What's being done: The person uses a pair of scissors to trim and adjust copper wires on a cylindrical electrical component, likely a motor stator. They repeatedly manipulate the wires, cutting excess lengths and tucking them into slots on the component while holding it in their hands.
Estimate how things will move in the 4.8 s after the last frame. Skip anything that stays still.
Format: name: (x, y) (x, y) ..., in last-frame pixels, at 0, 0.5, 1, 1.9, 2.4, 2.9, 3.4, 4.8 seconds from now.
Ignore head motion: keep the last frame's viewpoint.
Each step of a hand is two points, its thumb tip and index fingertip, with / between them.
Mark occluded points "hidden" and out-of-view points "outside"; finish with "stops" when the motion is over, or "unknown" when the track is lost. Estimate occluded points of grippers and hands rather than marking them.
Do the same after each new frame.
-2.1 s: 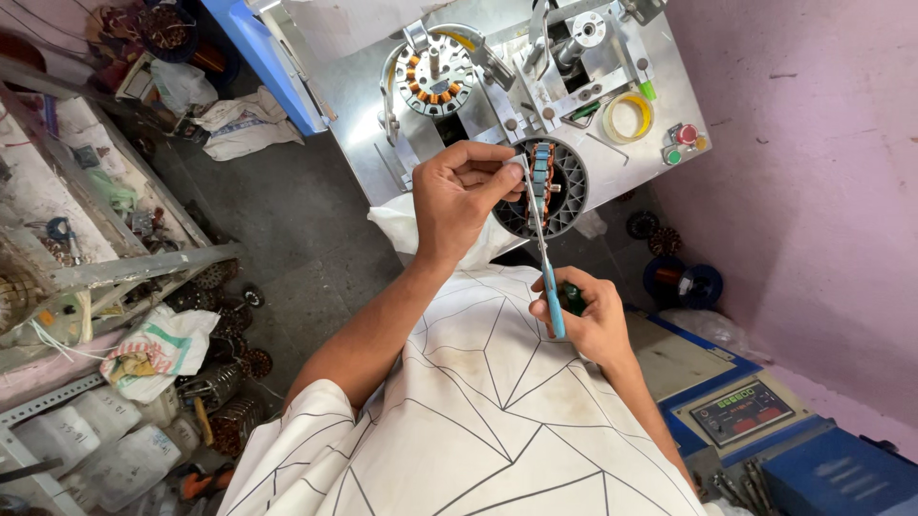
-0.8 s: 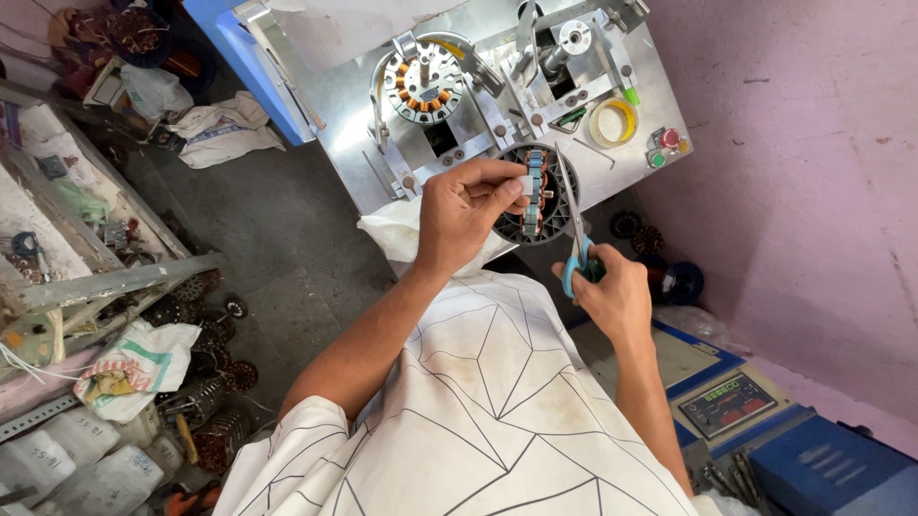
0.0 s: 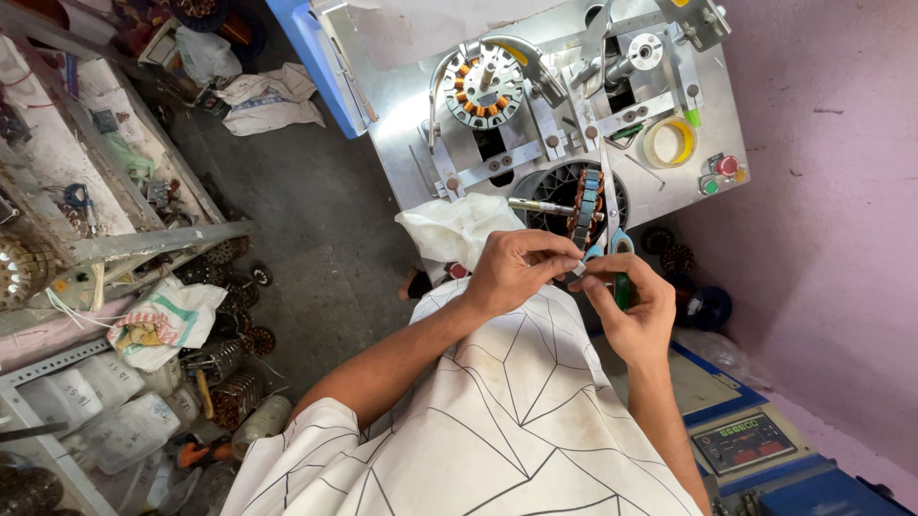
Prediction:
green-handled screwdriver: (621, 290) (606, 300) (612, 289) (629, 274) (627, 291) (631, 299) hidden (627, 247)
small white insulation paper piece: (578, 268) (583, 264) (576, 265) (592, 250) (591, 259) (596, 261) (598, 261) (615, 212)
left hand: (576, 262)/(578, 254) (575, 264)/(578, 258) (571, 264)/(572, 257) (582, 260)/(587, 250) (583, 262)/(583, 253) (589, 265)/(591, 256) (591, 261)/(592, 253) (595, 203)/(621, 190)
right hand: (585, 278)/(589, 269) (588, 270)/(590, 265) (583, 267)/(588, 259) (597, 254)/(610, 252) (599, 260)/(607, 256) (603, 267)/(607, 259) (602, 263)/(608, 261) (615, 221)/(623, 212)

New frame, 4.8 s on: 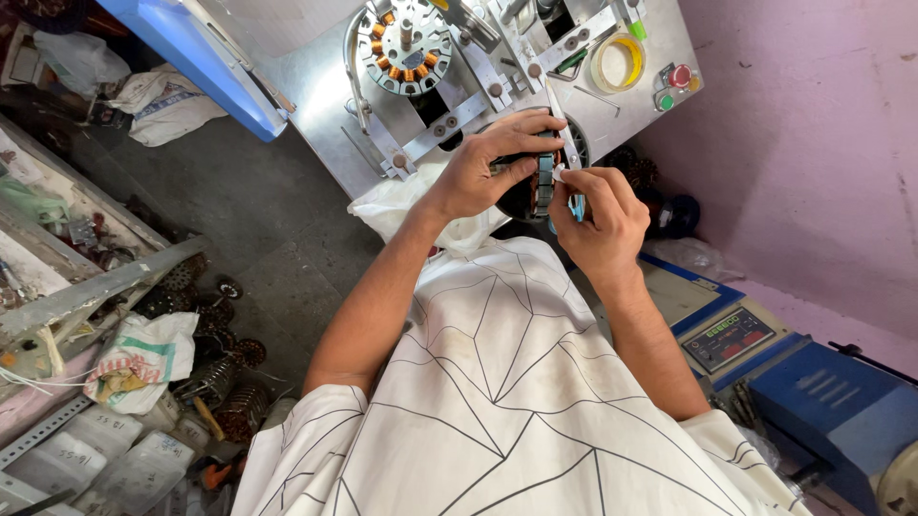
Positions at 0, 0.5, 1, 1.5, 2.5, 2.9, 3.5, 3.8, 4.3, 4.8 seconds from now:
green-handled screwdriver: (578, 208) (597, 185) (614, 164) (605, 152) (628, 198) (621, 220) (608, 173) (626, 159) (611, 140) (621, 213)
copper-wound stator with shaft: (545, 179) (547, 178) (546, 177) (544, 177) (534, 168) (537, 166) (532, 167) (532, 170) (535, 170) (527, 166)
left hand: (536, 165)/(559, 147) (540, 170)/(558, 150) (540, 188)/(558, 149) (538, 187)/(557, 144) (525, 178)/(549, 124) (532, 181)/(554, 147) (526, 179)/(547, 143) (526, 172)/(548, 148) (529, 170)/(548, 148) (474, 213)/(468, 214)
right hand: (560, 182)/(565, 172) (564, 180)/(569, 166) (565, 174)/(567, 161) (553, 171)/(569, 148) (612, 191)/(668, 191) (590, 205)/(652, 222) (583, 178)/(641, 162) (593, 157)/(660, 141) (575, 154)/(629, 112) (610, 210)/(604, 184)

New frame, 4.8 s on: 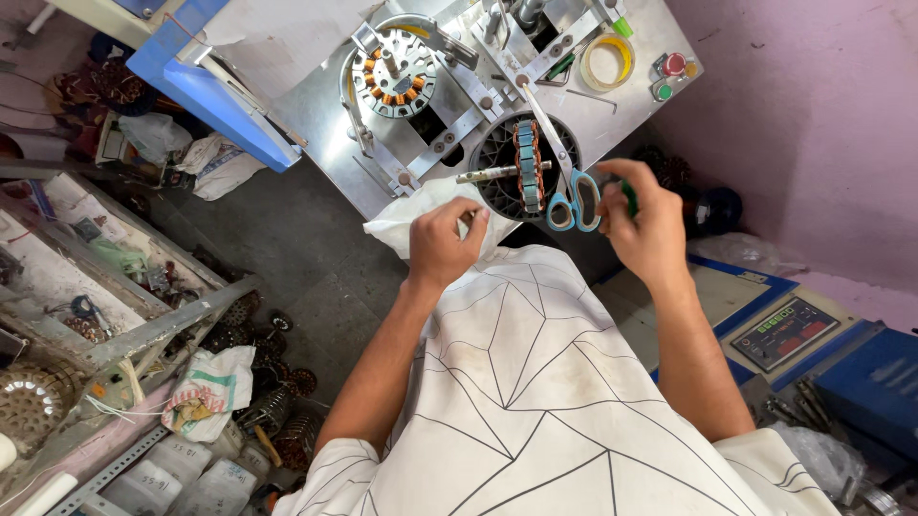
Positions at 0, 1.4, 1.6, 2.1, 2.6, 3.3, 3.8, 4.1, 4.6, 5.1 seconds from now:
blue-handled scissors: (564, 158) (607, 184) (577, 215) (514, 247) (518, 237) (544, 156) (536, 164) stops
green-handled screwdriver: (625, 196) (625, 223) (604, 243) (567, 269) (571, 268) (577, 244) (581, 224) (572, 252) (570, 241) (572, 240)
small white insulation paper piece: hidden hidden (465, 186) (473, 149) (478, 146) (520, 204) (535, 216) (534, 218) stops
left hand: (483, 214)/(478, 215) (472, 217)/(473, 207) (462, 195)/(459, 178) (470, 153)/(467, 139) (476, 152)/(472, 138) (511, 205)/(511, 196) (526, 220)/(529, 208) (525, 222)/(528, 214) (524, 226)/(526, 215) (529, 224)/(532, 219)
right hand: (614, 195)/(605, 170) (586, 226)/(598, 212) (575, 264)/(568, 237) (529, 284)/(526, 266) (533, 282)/(534, 265) (559, 212)/(572, 193) (535, 224)/(541, 211) (540, 224)/(538, 223) (538, 229)/(542, 219) (543, 225)/(549, 217)

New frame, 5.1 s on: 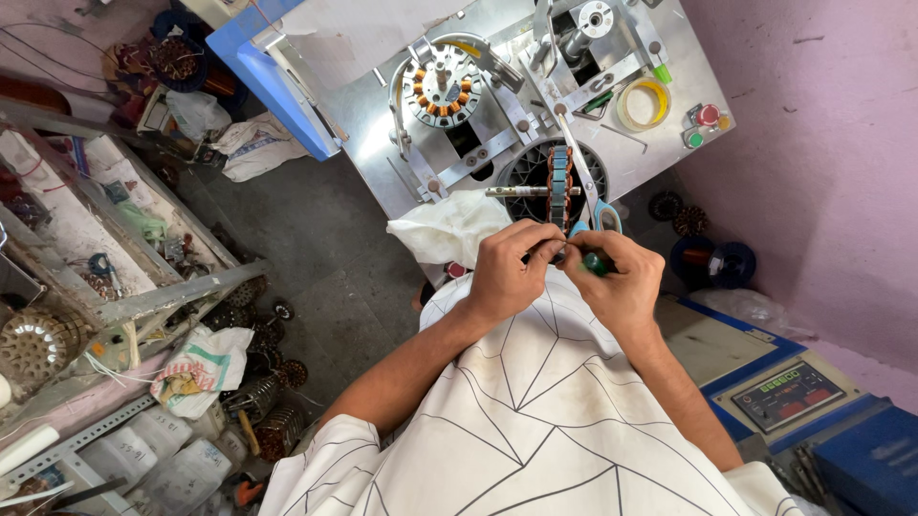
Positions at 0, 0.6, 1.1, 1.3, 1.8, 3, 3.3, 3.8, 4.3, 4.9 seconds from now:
green-handled screwdriver: (595, 262) (612, 258) (600, 266) (607, 270) (598, 269) (594, 228) (589, 223) (614, 186) (618, 176) (652, 182)
small white insulation paper piece: (565, 243) (572, 241) (568, 247) (568, 249) hidden (573, 195) (574, 193) (573, 192) hidden hidden
left hand: (556, 242)/(560, 238) (567, 252)/(572, 239) (562, 247)/(563, 242) (560, 253)/(561, 243) (559, 248)/(562, 242) (556, 204)/(575, 172) (556, 194)/(575, 171) (557, 191)/(577, 164) (554, 215)/(579, 169) (573, 254)/(575, 131)
right hand: (568, 245)/(575, 238) (577, 243)/(580, 233) (572, 252)/(576, 244) (570, 257)/(576, 246) (570, 253)/(576, 245) (573, 204)/(580, 194) (573, 209)/(576, 190) (580, 202)/(585, 192) (581, 196)/(587, 186) (632, 188)/(664, 148)

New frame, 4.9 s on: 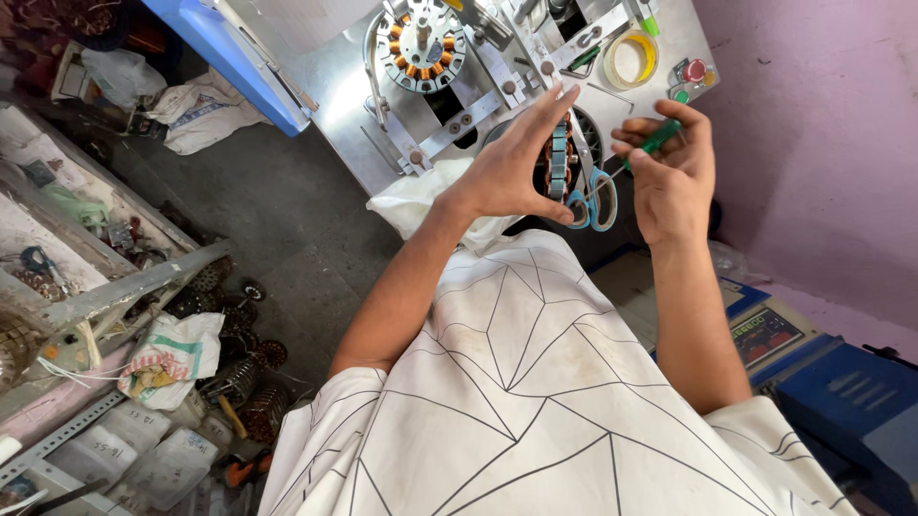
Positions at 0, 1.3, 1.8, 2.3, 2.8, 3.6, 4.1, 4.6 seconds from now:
blue-handled scissors: (588, 162) (588, 162) (588, 162) (588, 162) (588, 162) (586, 152) (585, 163) (594, 182)
green-handled screwdriver: (653, 142) (625, 215) (624, 217) (665, 141) (626, 134) (610, 181) (603, 201) (620, 216)
left hand: (571, 222)/(572, 89) (558, 171)/(581, 135) (557, 175)/(579, 138) (550, 159)/(575, 133) (551, 152)/(573, 130) (472, 219)/(469, 215) (451, 214)/(456, 206) (448, 216)/(455, 208)
right hand: (632, 149)/(665, 104) (596, 197)/(643, 232) (597, 192)/(643, 227) (622, 146)/(695, 125) (593, 145)/(648, 125) (570, 205)/(594, 183) (578, 214)/(601, 192) (592, 227)/(607, 213)

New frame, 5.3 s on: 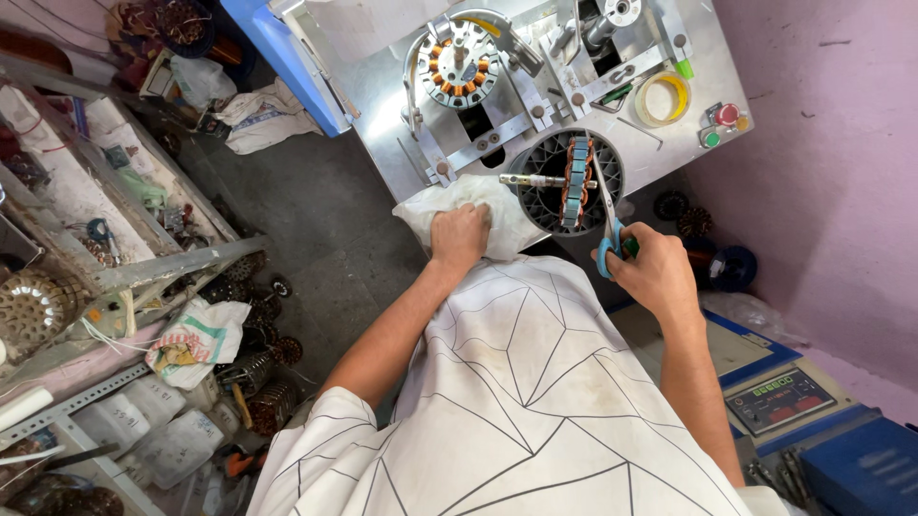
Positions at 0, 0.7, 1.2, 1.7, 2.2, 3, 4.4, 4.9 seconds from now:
blue-handled scissors: (608, 209) (613, 213) (655, 208) (582, 245) (573, 239) (603, 230) (614, 189) (612, 188)
green-handled screwdriver: (630, 247) (637, 247) (658, 257) (605, 288) (598, 286) (628, 283) (642, 233) (635, 253)
small white insulation paper piece: hidden hidden hidden (548, 150) (560, 141) (561, 146) hidden (585, 235)
left hand: (486, 224)/(484, 218) (496, 228)/(490, 227) (500, 200)/(506, 186) (548, 153)/(550, 135) (557, 142)/(557, 128) (558, 149)/(558, 137) (602, 363)/(600, 325) (578, 232)/(580, 225)
right hand: (599, 254)/(618, 249) (607, 255)/(625, 247) (618, 260)/(632, 242) (563, 295)/(568, 275) (556, 291)/(563, 276) (580, 281)/(589, 272) (614, 223)/(625, 210) (592, 240)/(605, 232)

